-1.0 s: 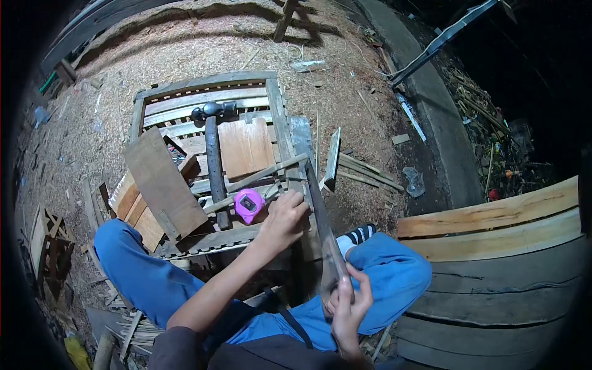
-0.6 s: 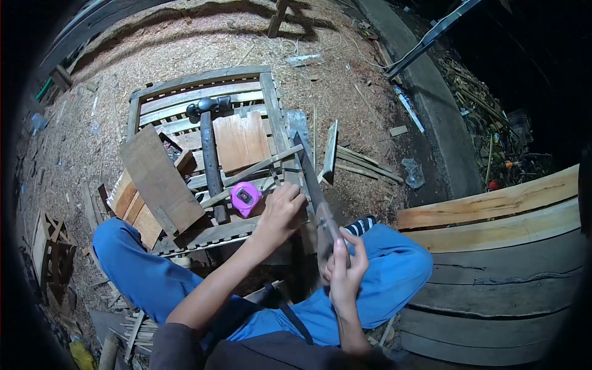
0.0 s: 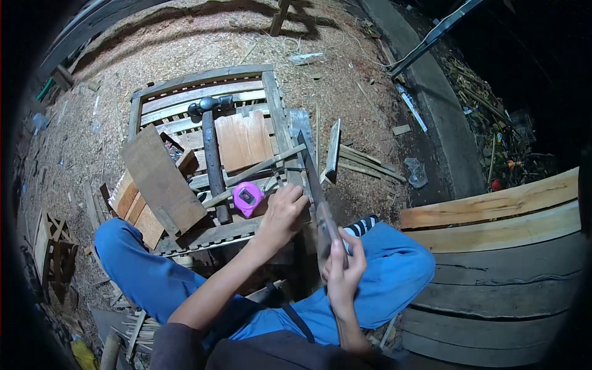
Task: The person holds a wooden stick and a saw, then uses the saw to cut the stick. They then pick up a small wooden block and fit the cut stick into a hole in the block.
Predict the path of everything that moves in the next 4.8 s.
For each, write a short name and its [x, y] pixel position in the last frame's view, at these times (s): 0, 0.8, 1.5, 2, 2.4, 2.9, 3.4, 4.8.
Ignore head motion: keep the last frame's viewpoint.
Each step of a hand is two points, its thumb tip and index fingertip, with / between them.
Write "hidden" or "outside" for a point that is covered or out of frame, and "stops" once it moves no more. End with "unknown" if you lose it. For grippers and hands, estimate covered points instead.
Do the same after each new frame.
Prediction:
hand saw with wooden handle: [320, 203] [322, 206] [321, 200] [321, 205] [323, 216] [321, 208] [320, 200] [319, 188]
left hand: [298, 216]/[305, 205] [296, 216]/[302, 205] [299, 220]/[305, 206] [299, 219]/[304, 207] [299, 220]/[302, 207] [298, 223]/[302, 208] [298, 221]/[301, 207] [293, 210]/[291, 198]
right hand: [334, 243]/[334, 236] [338, 248]/[338, 238] [337, 240]/[336, 230] [337, 244]/[336, 234] [338, 257]/[337, 247] [337, 251]/[336, 242] [335, 242]/[333, 232] [338, 265]/[343, 246]

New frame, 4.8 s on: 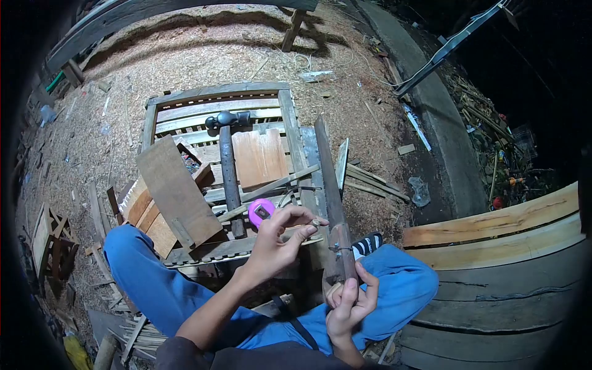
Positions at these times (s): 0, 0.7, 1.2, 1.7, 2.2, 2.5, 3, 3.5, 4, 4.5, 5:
hand saw with wooden handle: [335, 208] [335, 220] [334, 223] [335, 224] [338, 221] [337, 222] [338, 217] [337, 220] [339, 222] [337, 236] [341, 222]
short thin wooden stick: [317, 222] [320, 223] [321, 221] [320, 215] [321, 210] [322, 210] hidden hidden hidden hidden hidden
left hand: [309, 228]/[308, 217] [310, 231]/[318, 219] [310, 230]/[318, 221] [309, 231]/[318, 217] stops
right hand: [350, 281]/[355, 263] [349, 271]/[351, 261] [347, 272]/[346, 263] [348, 272]/[348, 262] [350, 269]/[350, 258] [350, 268]/[349, 258] [353, 256]/[350, 247] [348, 258]/[348, 249] [350, 260]/[348, 252] [352, 277]/[349, 269] [357, 259]/[354, 250]

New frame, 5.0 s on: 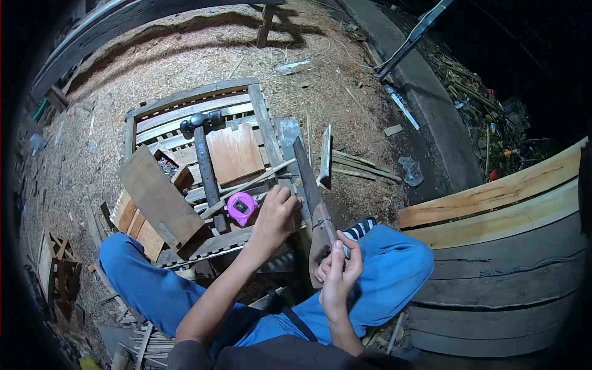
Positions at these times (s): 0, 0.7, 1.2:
hand saw with wooden handle: [317, 207] [312, 193] [311, 190]
right hand: [338, 244]/[335, 235] [333, 228]/[329, 221] [332, 223]/[328, 216]

